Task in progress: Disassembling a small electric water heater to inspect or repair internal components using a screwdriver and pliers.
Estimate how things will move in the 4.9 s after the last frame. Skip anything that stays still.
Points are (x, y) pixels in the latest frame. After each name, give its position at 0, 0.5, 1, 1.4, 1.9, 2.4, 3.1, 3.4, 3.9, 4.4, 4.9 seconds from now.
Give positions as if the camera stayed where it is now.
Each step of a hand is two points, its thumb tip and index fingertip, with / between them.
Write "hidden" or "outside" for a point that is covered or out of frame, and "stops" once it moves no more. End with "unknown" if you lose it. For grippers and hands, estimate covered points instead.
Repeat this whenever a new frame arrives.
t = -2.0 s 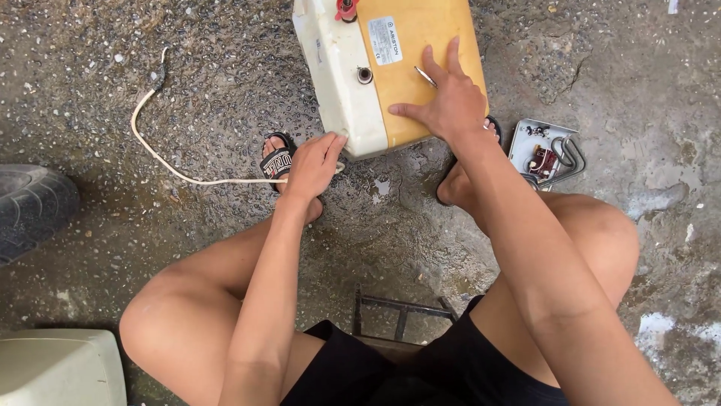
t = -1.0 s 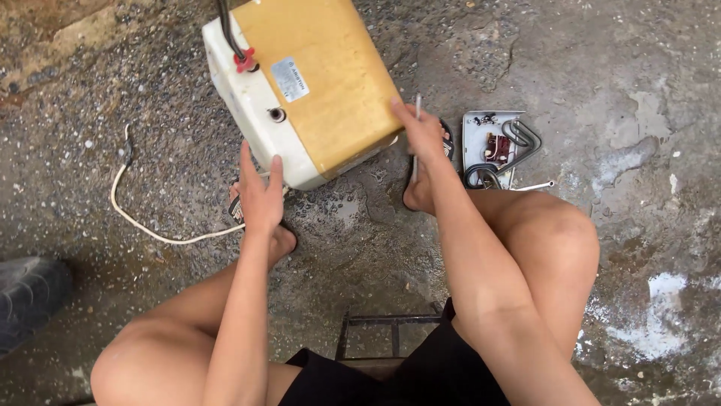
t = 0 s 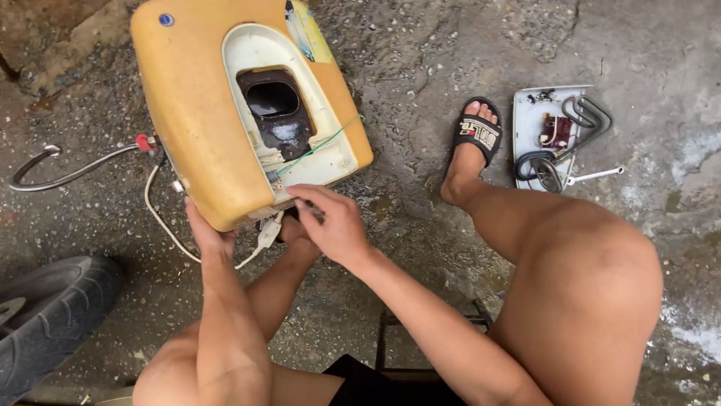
yellow and white water heater: (250, 107) (252, 112) (253, 119) (253, 117) (254, 119) (256, 118) (248, 113) (238, 106) (315, 93) (338, 93) (279, 96)
thin metal screwdriver shaft: (321, 213) (306, 171) (309, 170) (292, 169) (291, 176) (335, 149) (326, 93) (326, 93) (393, 138) (363, 169) (327, 149)
left hand: (186, 193)/(213, 192) (188, 200)/(215, 196) (187, 200)/(209, 197) (189, 199)/(213, 200) (189, 199)/(213, 201) (193, 200)/(213, 203) (188, 198)/(205, 199) (191, 193)/(210, 193) (221, 141)/(237, 145) (236, 125)/(246, 122) (216, 161)/(232, 165)
right hand: (301, 206)/(284, 189) (279, 184)/(269, 180) (311, 172)/(312, 172) (289, 186)/(280, 169) (281, 189)/(276, 177) (321, 157)/(319, 159) (306, 124)/(327, 88) (299, 109)/(336, 86) (370, 139)/(408, 135) (344, 166)/(404, 174) (292, 158)/(358, 146)

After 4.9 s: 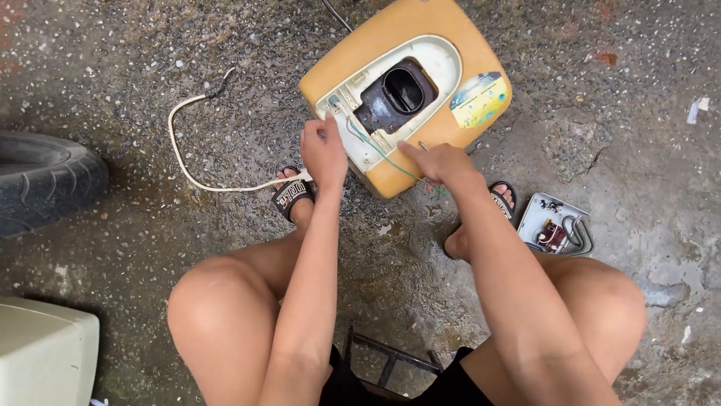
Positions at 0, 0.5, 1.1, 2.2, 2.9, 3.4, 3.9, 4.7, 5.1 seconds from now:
yellow and white water heater: (406, 95) (396, 95) (411, 105) (416, 132) (421, 128) (386, 126) (404, 133) (419, 139) (426, 155)
thin metal screwdriver shaft: (426, 150) (487, 77) (486, 126) (495, 170) (686, 282) (503, 323) (486, 305) stops
left hand: (329, 117)/(331, 127) (337, 120)/(340, 132) (345, 104)/(344, 126) (349, 140)/(357, 150) (354, 135)/(341, 140) (313, 158)/(300, 155) (349, 151)/(333, 155) (350, 152)/(354, 161) (353, 147)/(352, 163)
right hand: (393, 144)/(433, 162) (447, 84)/(492, 76) (452, 128)/(500, 140) (472, 162)/(499, 177) outside (534, 328)/(535, 320) (546, 320)/(551, 315) (424, 218)/(439, 163) (403, 237)/(430, 186)

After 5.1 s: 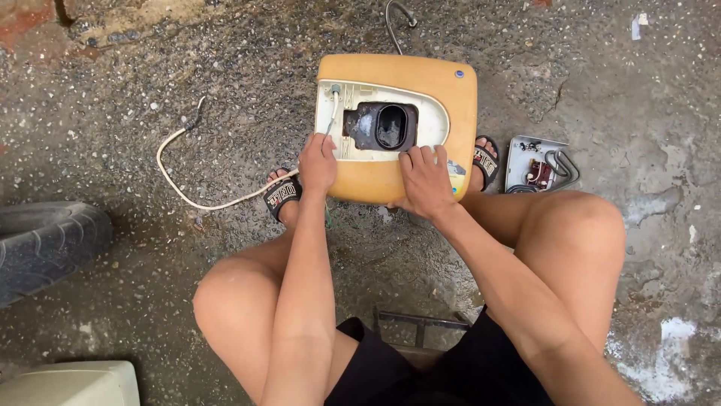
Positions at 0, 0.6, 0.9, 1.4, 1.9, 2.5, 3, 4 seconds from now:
yellow and white water heater: (395, 129) (377, 135) (397, 136) (386, 131) (378, 149) (382, 144) (375, 133) (400, 162)
left hand: (328, 136)/(330, 152) (318, 164)/(326, 176) (326, 154)/(329, 159) (327, 149)/(327, 157) (320, 143)/(314, 145) (324, 140)/(320, 142) (314, 127)/(310, 130) (298, 149)/(289, 122)
right hand: (392, 208)/(406, 156) (393, 211)/(395, 163) (394, 216)/(406, 171) (405, 196)/(400, 156) (431, 158)/(425, 122) (435, 172)/(428, 141) (438, 175)/(432, 148) outside

